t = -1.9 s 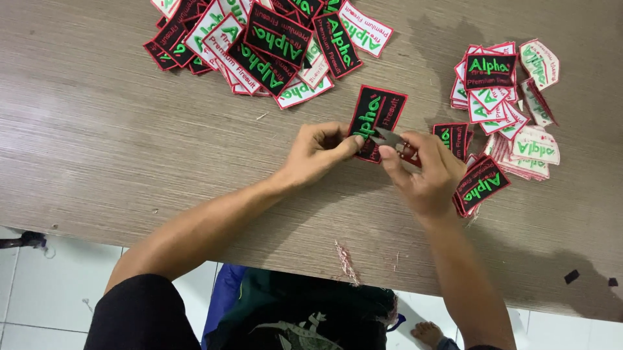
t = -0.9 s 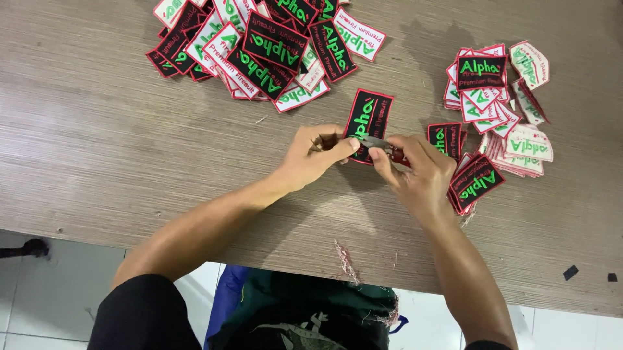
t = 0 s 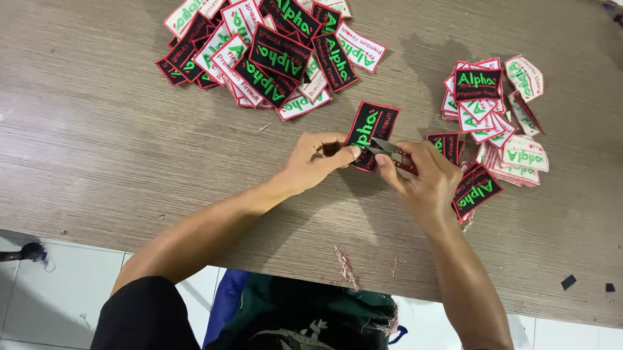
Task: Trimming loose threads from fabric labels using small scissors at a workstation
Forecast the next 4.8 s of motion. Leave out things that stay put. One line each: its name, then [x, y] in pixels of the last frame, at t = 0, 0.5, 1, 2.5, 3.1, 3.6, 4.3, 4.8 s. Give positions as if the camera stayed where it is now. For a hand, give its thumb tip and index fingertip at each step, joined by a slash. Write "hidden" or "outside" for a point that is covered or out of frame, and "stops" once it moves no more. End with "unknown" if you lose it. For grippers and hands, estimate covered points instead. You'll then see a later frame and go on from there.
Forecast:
black Alpha fabric label: [372, 136] [371, 138] [369, 136] [375, 133] [372, 133] [370, 131] [364, 123] [366, 123]
left hand: [356, 151]/[357, 154] [356, 152]/[360, 155] [356, 150]/[357, 157] [355, 150]/[362, 148] [354, 146]/[360, 150] [351, 144]/[359, 147] [355, 148]/[356, 144] [355, 143]/[356, 128]

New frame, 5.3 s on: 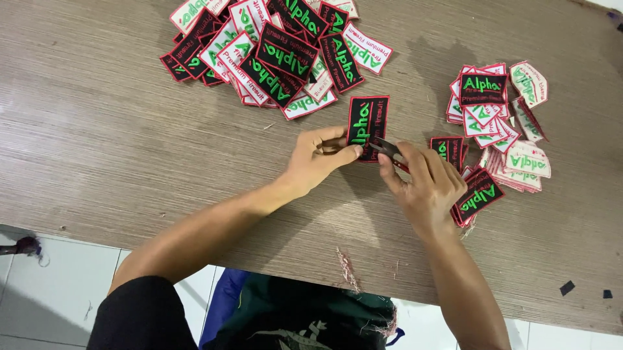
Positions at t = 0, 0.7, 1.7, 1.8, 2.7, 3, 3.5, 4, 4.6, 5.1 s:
red-handled thread snips: [391, 153] [393, 158] [397, 160] [402, 159] [407, 158] [397, 159] [386, 156] [381, 156] [395, 158] [404, 156]
black Alpha fabric label: [367, 128] [370, 135] [381, 132] [387, 130] [390, 131] [391, 140] [371, 174] [366, 171] [359, 155] [365, 147]
left hand: [361, 150]/[360, 129] [361, 156]/[359, 128] [366, 162]/[363, 158] [350, 126]/[355, 135] [341, 119]/[347, 102] [359, 145]/[359, 136] [362, 146]/[368, 148] [358, 143]/[365, 143] [351, 131]/[349, 121] [338, 127]/[345, 112]
right hand: [382, 153]/[399, 146] [386, 160]/[397, 153] [378, 150]/[388, 166] [383, 149]/[391, 168] [386, 147]/[390, 166] [376, 150]/[380, 172] [386, 148]/[380, 157] [378, 152]/[374, 163] [379, 156]/[380, 160] [382, 153]/[381, 160]

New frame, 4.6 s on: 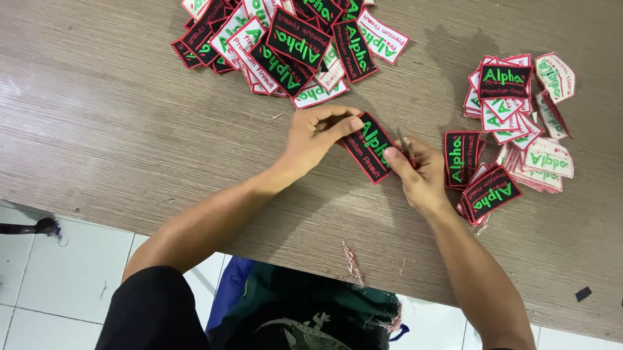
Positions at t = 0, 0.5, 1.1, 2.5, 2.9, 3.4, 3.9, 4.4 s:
red-handled thread snips: [407, 152] [416, 149] [421, 146] [457, 125] [516, 84] [449, 129] [440, 141] [415, 158]
black Alpha fabric label: [369, 147] [375, 139] [373, 127] [298, 31] stops
black Alpha fabric label: [504, 82] [504, 82] [504, 82] [504, 82] [501, 80] [427, 123] [396, 141] [377, 146]
left hand: [361, 122]/[360, 112] [348, 117]/[356, 102] [352, 111]/[351, 98] [311, 77]/[304, 88] [347, 102]/[344, 107] [374, 132]/[382, 121] [364, 126]/[367, 124] [365, 127]/[365, 121]
right hand: [390, 149]/[391, 153] [393, 146]/[391, 153] [399, 143]/[396, 153] [447, 116]/[458, 109] [483, 81]/[529, 74] [418, 120]/[437, 106] [413, 136]/[415, 134] [395, 145]/[392, 148]

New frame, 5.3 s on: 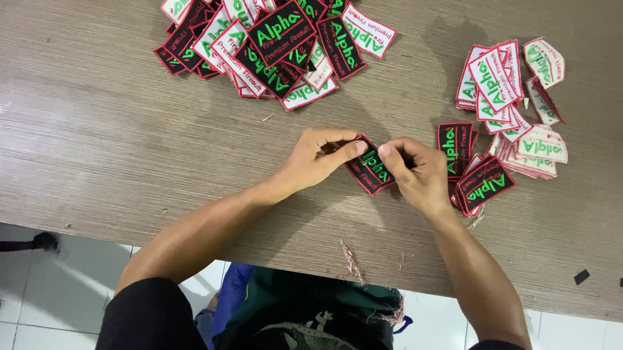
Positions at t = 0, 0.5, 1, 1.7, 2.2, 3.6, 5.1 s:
red-handled thread snips: [405, 160] [407, 157] [397, 154] [405, 133] [415, 159] [422, 146] [419, 137]
black Alpha fabric label: [371, 166] [371, 165] [369, 165] [362, 159] [368, 183] [375, 160] [367, 131]
left hand: [367, 147]/[366, 142] [367, 146]/[370, 139] [367, 145]/[367, 135] [360, 135]/[366, 134] [372, 155]/[369, 170] [375, 164]/[378, 151] [329, 99]/[339, 103]
right hand: [384, 143]/[380, 152] [388, 141]/[380, 154] [378, 153]/[382, 148] [406, 133]/[391, 147] [387, 148]/[381, 159] [400, 138]/[397, 145] [396, 141]/[397, 146]

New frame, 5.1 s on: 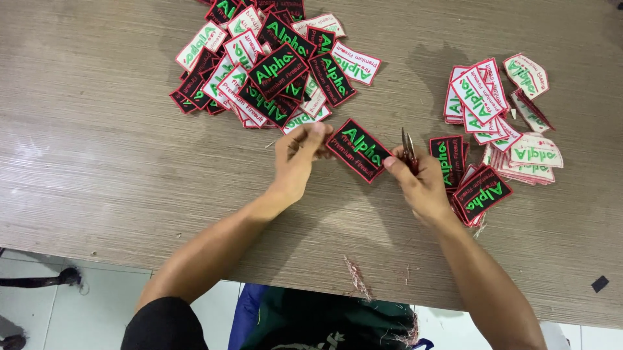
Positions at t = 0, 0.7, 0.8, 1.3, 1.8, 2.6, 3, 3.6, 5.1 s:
red-handled thread snips: [409, 153] [407, 153] [401, 156] [403, 173] [392, 180] [409, 167] [412, 154] [402, 164] [394, 160]
black Alpha fabric label: [358, 151] [362, 150] [357, 157] [361, 173] [353, 177] [366, 185] [371, 150] [340, 150] [346, 159]
left hand: [320, 125]/[330, 128] [341, 147]/[335, 126] [349, 155]/[345, 140] [348, 170]/[339, 156] [355, 179]/[351, 159] [332, 151]/[355, 139] [369, 222]/[381, 155] [351, 155]/[351, 157] [361, 160]/[363, 165]
right hand: [387, 158]/[389, 163] [385, 157]/[390, 160] [381, 159]/[383, 160] [388, 176]/[390, 170] [379, 183]/[388, 170] [385, 161]/[386, 174] [392, 155]/[394, 154] [388, 158]/[400, 146] [382, 161]/[401, 153]

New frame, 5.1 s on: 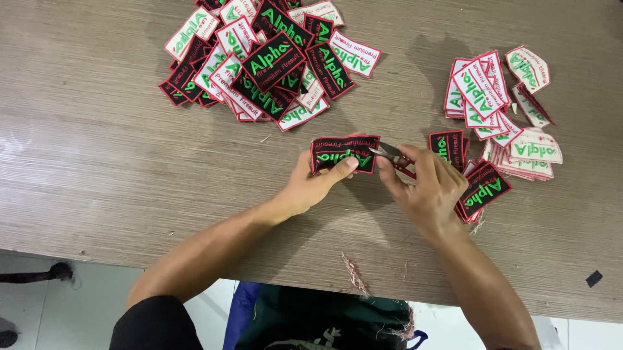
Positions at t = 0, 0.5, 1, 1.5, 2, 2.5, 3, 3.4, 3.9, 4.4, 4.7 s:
red-handled thread snips: [394, 157] [404, 159] [391, 166] [410, 169] [414, 148] [396, 162] [412, 164] [402, 161] [393, 172] [387, 160] [387, 160]
black Alpha fabric label: [345, 156] [343, 153] [343, 154] [349, 158] [348, 161] [342, 159] [341, 157] [347, 162] [351, 193] [359, 179] [358, 178]
left hand: [361, 157]/[362, 161] [355, 159]/[354, 157] [353, 159]/[353, 154] [358, 163]/[358, 155] [355, 166]/[360, 146] [356, 166]/[359, 144] [357, 166]/[360, 143] [356, 167]/[362, 146] [363, 177]/[369, 160] [354, 153]/[358, 144] [356, 154]/[360, 145]
right hand: [383, 157]/[402, 150] [391, 153]/[400, 153] [377, 165]/[394, 159] [376, 164]/[399, 149] [403, 147]/[395, 150] [378, 159]/[395, 157] [397, 158]/[408, 154] [375, 167]/[388, 159] [376, 174]/[379, 173] [380, 160]/[394, 154] [379, 160]/[395, 154]

